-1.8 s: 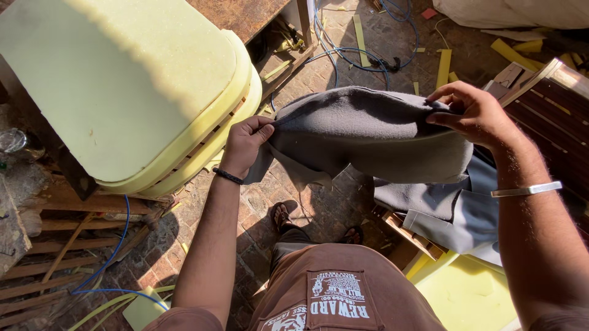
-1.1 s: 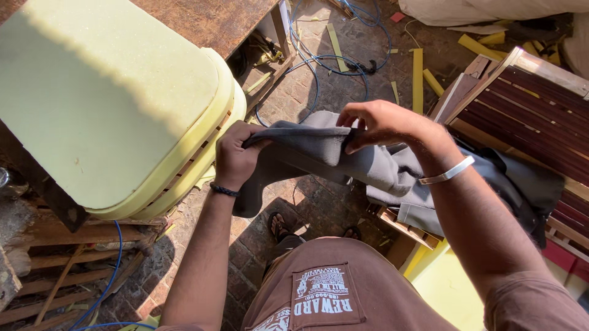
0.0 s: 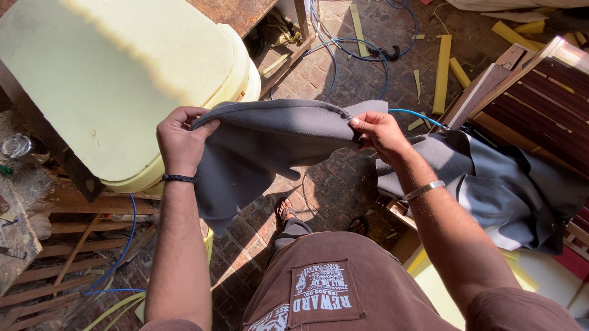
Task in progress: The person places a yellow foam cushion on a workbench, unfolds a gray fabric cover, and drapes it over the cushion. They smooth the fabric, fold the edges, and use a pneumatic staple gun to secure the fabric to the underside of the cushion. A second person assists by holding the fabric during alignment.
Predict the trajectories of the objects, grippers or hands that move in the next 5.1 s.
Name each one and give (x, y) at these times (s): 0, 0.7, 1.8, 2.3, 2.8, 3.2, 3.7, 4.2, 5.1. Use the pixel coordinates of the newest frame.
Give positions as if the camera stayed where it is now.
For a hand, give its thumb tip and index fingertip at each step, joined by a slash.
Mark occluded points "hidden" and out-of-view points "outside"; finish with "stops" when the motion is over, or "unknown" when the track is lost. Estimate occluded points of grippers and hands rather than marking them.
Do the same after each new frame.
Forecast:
gray fabric cover: (271, 143) (333, 134) outside (65, 31) (78, 29) (97, 49) (120, 64) (117, 58) (108, 45)
left hand: (217, 119)/(208, 112) (337, 126)/(342, 113) (17, 77)/(0, 68) (103, 153)/(94, 143) (101, 161)/(104, 153) (110, 187)/(107, 173) (16, 91)/(20, 100) outside outside
right hand: (354, 120)/(353, 125) (320, 152)/(325, 148) outside (207, 21)/(197, 14) (208, 4)/outside (229, 12)/outside outside outside outside

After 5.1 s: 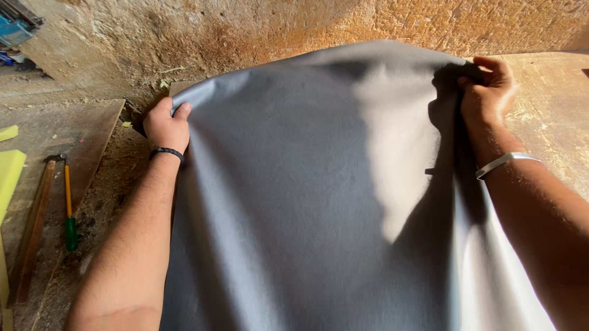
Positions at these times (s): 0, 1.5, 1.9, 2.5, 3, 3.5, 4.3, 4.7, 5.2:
gray fabric cover: (322, 230) (358, 328) outside outside outside outside outside outside outside
left hand: (191, 103)/(181, 105) outside outside outside outside outside outside outside outside
right hand: (461, 80)/(474, 54) outside outside outside outside outside outside outside outside

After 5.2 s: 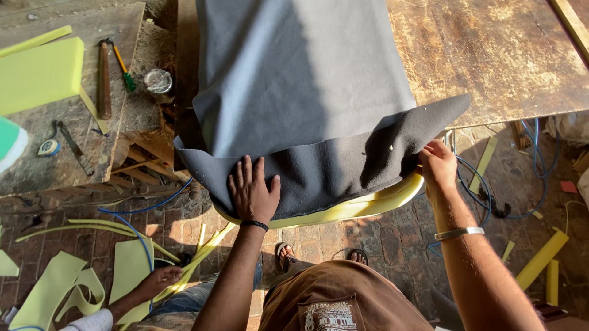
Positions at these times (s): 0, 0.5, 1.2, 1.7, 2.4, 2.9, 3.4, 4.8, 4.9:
gray fabric cover: (304, 83) (304, 100) (314, 97) (314, 103) (324, 107) (320, 103) (319, 94) (316, 108) (316, 107)
left hand: (275, 177)/(259, 157) (309, 173)/(292, 153) (375, 166)/(357, 173) (390, 168)/(367, 165) (394, 180)/(378, 178) (390, 179)/(377, 174) (397, 174)/(379, 170) (384, 176)/(369, 176) (387, 176)/(370, 177)
right hand: (420, 148)/(419, 143) (409, 153)/(409, 140) (410, 112)/(409, 108) (397, 125)/(394, 123) (397, 127)/(399, 141) (396, 135)/(404, 139) (400, 123)/(401, 131) (392, 126)/(388, 131) (392, 126)/(388, 131)

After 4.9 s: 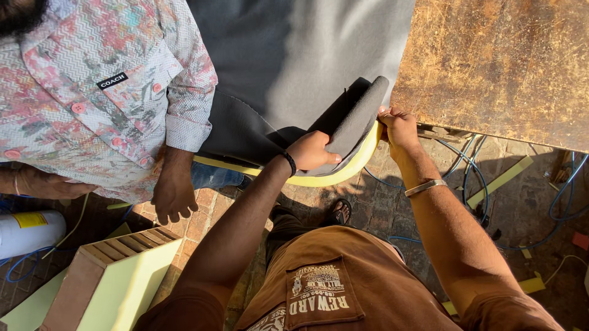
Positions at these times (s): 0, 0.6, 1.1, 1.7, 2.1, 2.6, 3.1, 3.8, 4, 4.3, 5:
gray fabric cover: (294, 55) (299, 56) (298, 48) (298, 44) (299, 43) (296, 43) (301, 63) (298, 60) (301, 57) stops
left hand: (341, 160)/(327, 154) (347, 151)/(343, 147) (356, 162)/(347, 151) (352, 158)/(345, 145) (354, 161)/(350, 151) (355, 178)/(353, 166) (323, 169)/(323, 163) (326, 178)/(327, 172) (331, 182)/(329, 174) (337, 179)/(327, 171) (338, 173)/(328, 162)
right hand: (379, 107)/(373, 111) (386, 106)/(383, 116) (383, 109)/(379, 114) (383, 102)/(376, 106) (380, 109)/(373, 115) (372, 166)/(352, 141) (362, 148)/(348, 138) (369, 155)/(356, 153) (368, 166)/(357, 152) (367, 162)/(358, 153) (358, 151)/(346, 144)

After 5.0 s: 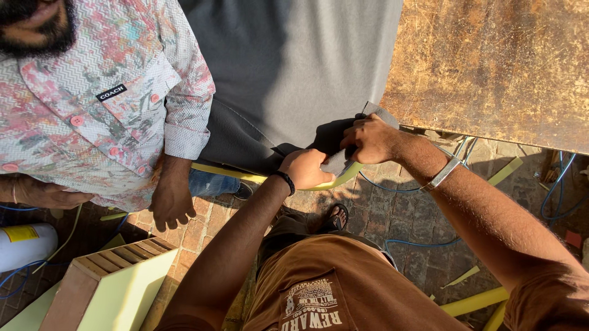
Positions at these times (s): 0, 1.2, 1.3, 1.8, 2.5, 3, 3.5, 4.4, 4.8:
gray fabric cover: (294, 64) (286, 62) (290, 62) (289, 58) (289, 55) (288, 45) (287, 51) (283, 27) (293, 16)
left hand: (333, 177)/(323, 166) (338, 157)/(330, 150) (331, 156)/(323, 157) (327, 166)/(319, 161) (340, 170)/(335, 165) (352, 172)/(354, 152) (364, 179)/(366, 130) (367, 91)/(354, 55) (377, 59)/(363, 28)
right hand: (352, 155)/(341, 149) (363, 133)/(344, 130) (348, 134)/(337, 128) (354, 133)/(349, 135) (374, 152)/(369, 145) (395, 140)/(408, 123) (370, 121)/(362, 117) (361, 123)/(351, 120) (393, 38)/(381, 46)

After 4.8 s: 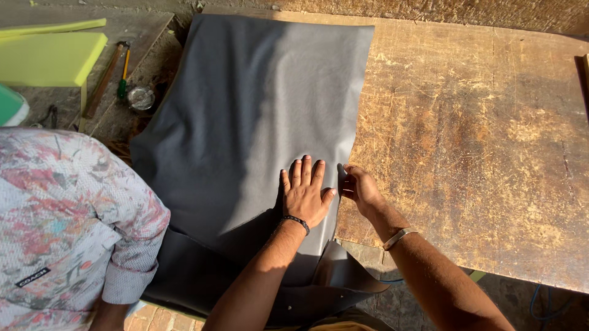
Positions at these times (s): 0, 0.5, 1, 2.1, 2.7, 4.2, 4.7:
gray fabric cover: (258, 147) (252, 134) (248, 125) (251, 118) (257, 112) (244, 131) (242, 142)
left hand: (334, 190)/(321, 160) (341, 125)/(328, 101) (336, 77)/(317, 58) (230, 76)/(210, 64) (223, 60)/(210, 42) (283, 151)/(257, 135) (273, 182)/(267, 169)
right hand: (350, 168)/(341, 171) (358, 95)/(351, 105) (360, 9)/(355, 17) (258, 106)/(248, 85) (213, 38)/(211, 23) (324, 50)/(330, 34) (278, 164)/(275, 139)

